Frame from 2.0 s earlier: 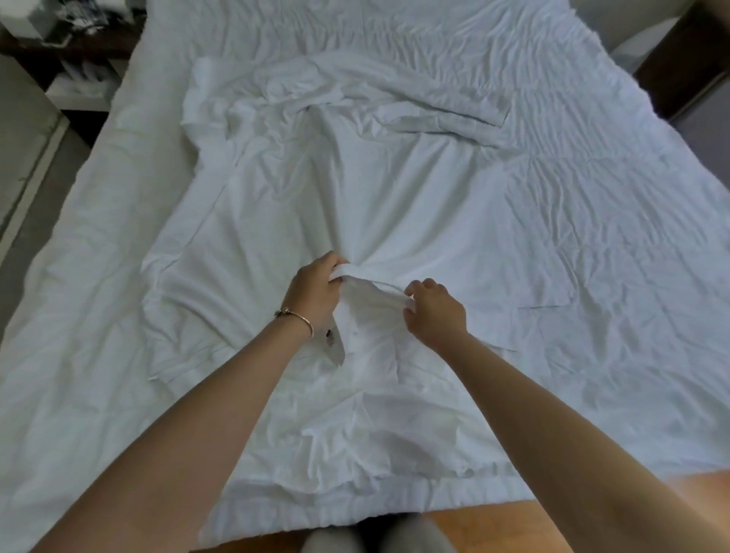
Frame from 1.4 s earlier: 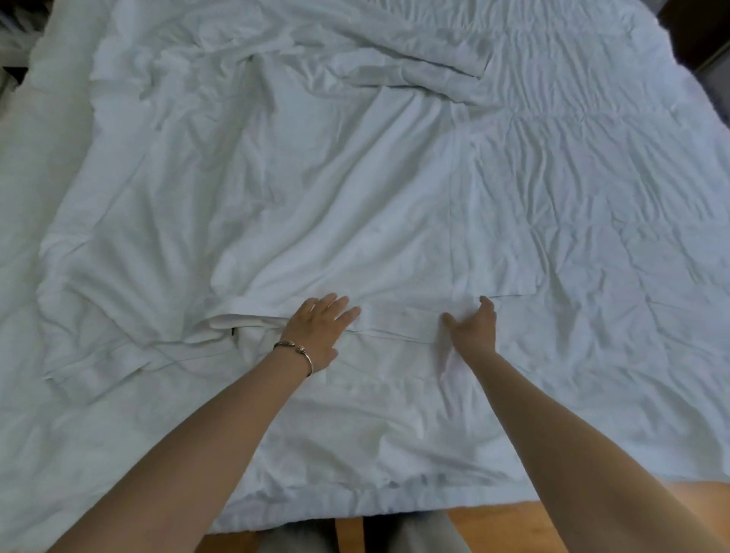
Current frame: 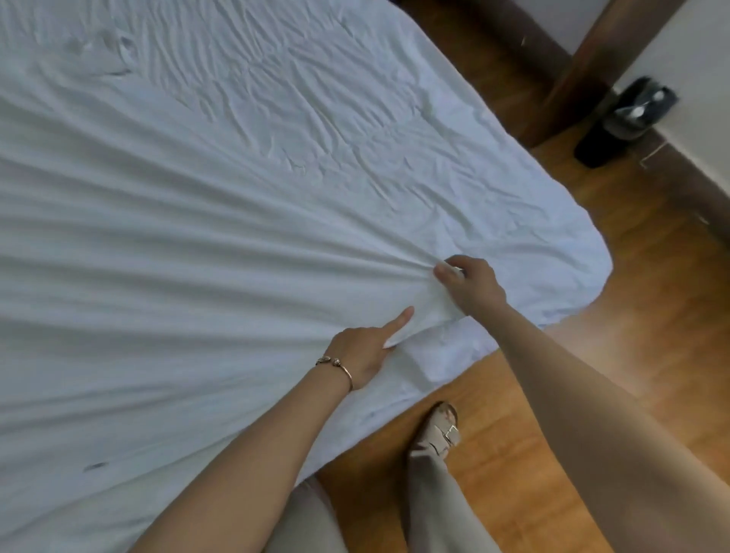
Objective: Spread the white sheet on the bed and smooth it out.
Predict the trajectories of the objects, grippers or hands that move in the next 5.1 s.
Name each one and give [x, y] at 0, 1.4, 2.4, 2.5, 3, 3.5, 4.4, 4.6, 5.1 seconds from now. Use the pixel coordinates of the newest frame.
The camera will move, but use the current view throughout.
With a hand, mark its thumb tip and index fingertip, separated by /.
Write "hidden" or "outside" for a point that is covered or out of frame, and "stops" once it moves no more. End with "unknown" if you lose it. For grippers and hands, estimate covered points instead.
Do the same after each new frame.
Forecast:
white bed sheet: [160, 279] [479, 254] [505, 230] [499, 233] [424, 184] [333, 254] [292, 262] [286, 291] [266, 314]
left hand: [386, 337]/[412, 298] [536, 167]/[517, 169] [571, 129]/[560, 127] [578, 135]/[566, 133] [504, 195]/[492, 183] [424, 330]/[410, 300] [262, 378]/[265, 347] [274, 435]/[274, 412] [285, 507]/[298, 467]
right hand: [437, 262]/[438, 266] [602, 242]/[601, 252] [631, 256]/[624, 258] [625, 273]/[617, 269] [555, 243]/[545, 225] [471, 342]/[450, 331] [438, 341]/[413, 339] [424, 386]/[412, 365] [367, 474]/[346, 432]

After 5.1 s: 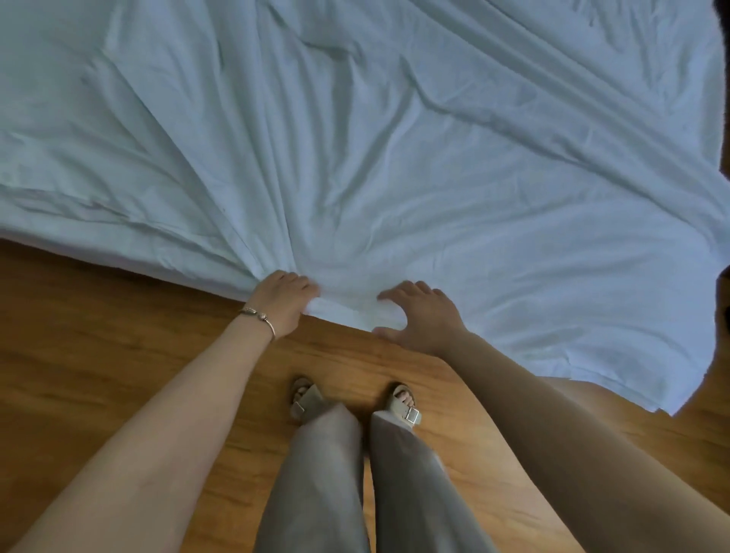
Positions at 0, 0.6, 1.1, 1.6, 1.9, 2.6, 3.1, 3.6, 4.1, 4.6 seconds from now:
white bed sheet: [399, 160] [323, 95] [275, 47] outside outside outside outside outside outside outside
left hand: [293, 302]/[320, 289] [176, 180]/[206, 159] [144, 80]/[159, 84] [101, 36]/[127, 18] outside outside outside outside outside outside
right hand: [372, 328]/[377, 293] [205, 218]/[221, 178] [145, 104]/[162, 75] [121, 33]/[137, 42] [63, 8]/outside [79, 10]/outside outside outside outside outside

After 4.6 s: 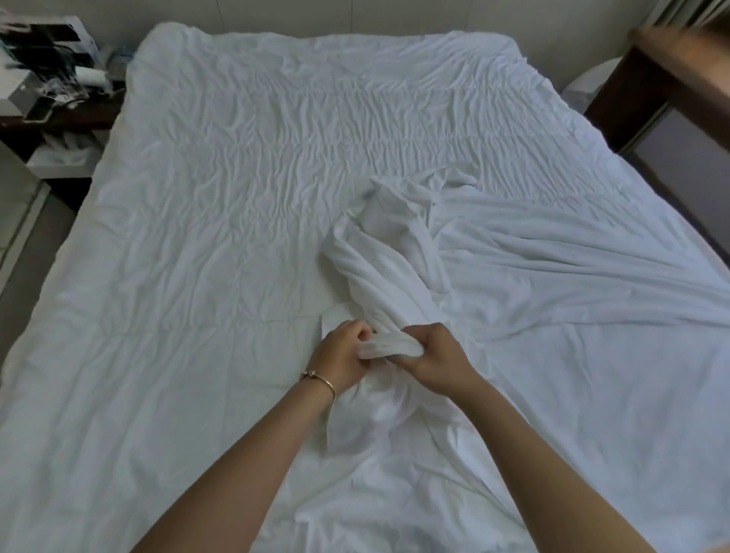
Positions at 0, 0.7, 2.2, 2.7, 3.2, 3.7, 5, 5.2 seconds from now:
white bed sheet: [508, 319] [506, 310] [452, 428] [408, 453] [255, 483] [223, 470] [327, 418] [313, 408]
left hand: [369, 349]/[369, 343] [347, 293]/[348, 285] [51, 367]/[84, 343] outside outside outside [260, 323]/[251, 339] [229, 317]/[199, 328]
right hand: [379, 352]/[395, 361] [377, 333]/[394, 279] [292, 424]/[306, 454] outside outside outside [268, 342]/[276, 306] [281, 310]/[286, 305]

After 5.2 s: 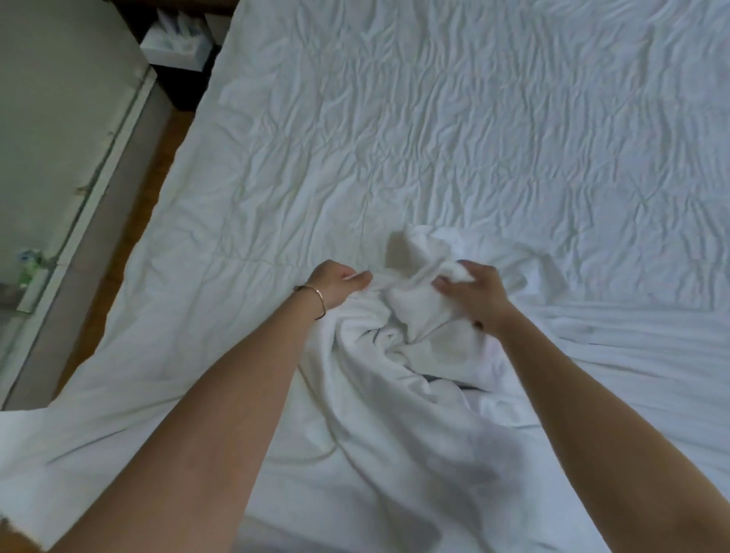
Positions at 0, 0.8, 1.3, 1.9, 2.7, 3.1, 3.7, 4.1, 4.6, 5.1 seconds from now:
white bed sheet: [433, 393] [389, 421] [389, 421] [389, 421] [452, 400] [451, 320] [451, 365] [458, 330] [454, 277] [422, 293]
left hand: [370, 274]/[342, 282] [175, 422]/[195, 409] [88, 385]/[106, 387] [175, 238]/[193, 247] [398, 266]/[419, 264] [439, 84]/[428, 91] [445, 207]/[461, 200] [440, 120]/[437, 128] [385, 121]/[392, 121] [384, 115]/[377, 139]
right hand: [433, 283]/[440, 278] [189, 432]/[243, 415] [101, 404]/[129, 399] [201, 253]/[227, 260] [361, 268]/[399, 282] [413, 194]/[417, 203] [393, 239]/[408, 253] [416, 235]/[442, 263] [390, 92]/[441, 143] [343, 149]/[364, 137]

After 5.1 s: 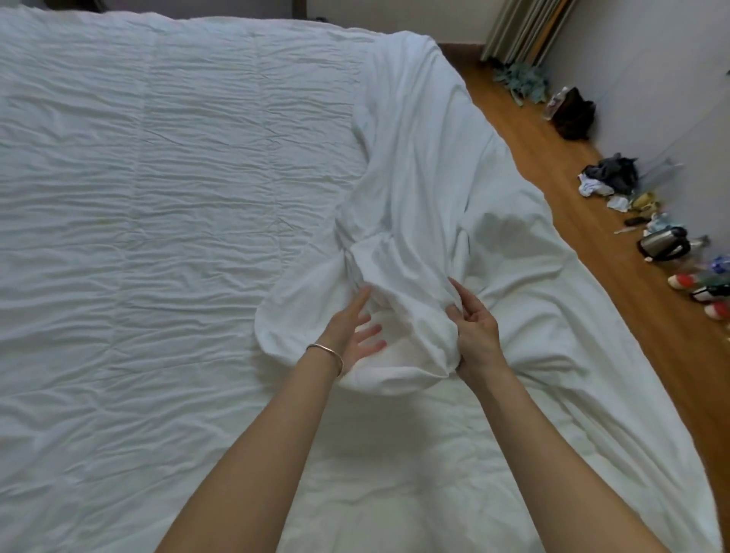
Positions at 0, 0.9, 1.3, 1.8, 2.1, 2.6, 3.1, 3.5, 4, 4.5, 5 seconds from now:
white bed sheet: [462, 257] [449, 272] [471, 275] [470, 275] [471, 274] [448, 297] [403, 322] [410, 316] [423, 312] [440, 253] [437, 259]
left hand: [375, 291]/[375, 305] [312, 306]/[283, 297] [398, 305]/[407, 311] [392, 308]/[371, 319] [405, 313]/[398, 339] [259, 357]/[272, 354] [169, 467]/[203, 464] [227, 503]/[237, 454] [283, 418]/[282, 428] [310, 265]/[329, 285] [313, 323]/[278, 325]
right hand: [444, 309]/[444, 283] [449, 344]/[431, 305] [390, 279]/[405, 265] [437, 357]/[420, 366] [458, 385]/[452, 389] [349, 400]/[358, 372] [222, 486]/[229, 444] [229, 512]/[258, 426] [265, 490]/[282, 419] [363, 268]/[361, 271] [377, 267]/[372, 270]

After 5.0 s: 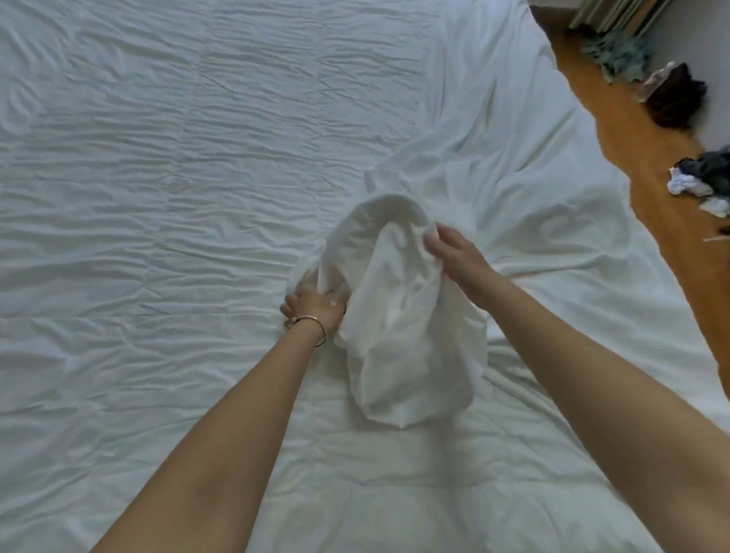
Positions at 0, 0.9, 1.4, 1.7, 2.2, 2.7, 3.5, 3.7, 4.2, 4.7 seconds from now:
white bed sheet: [490, 239] [548, 293] [575, 348] [558, 365] [554, 404] [534, 402] [490, 469] [462, 499] [454, 510] [478, 506]
left hand: [344, 290]/[307, 288] [488, 384]/[517, 336] [466, 476]/[479, 468] [470, 482]/[454, 474] [456, 519]/[465, 511] [413, 547]/[398, 520] outside outside outside [274, 461]/[287, 455]
right hand: [422, 234]/[416, 237] [539, 397]/[533, 404] outside [559, 550]/[550, 486] outside outside/[432, 517] outside outside outside outside

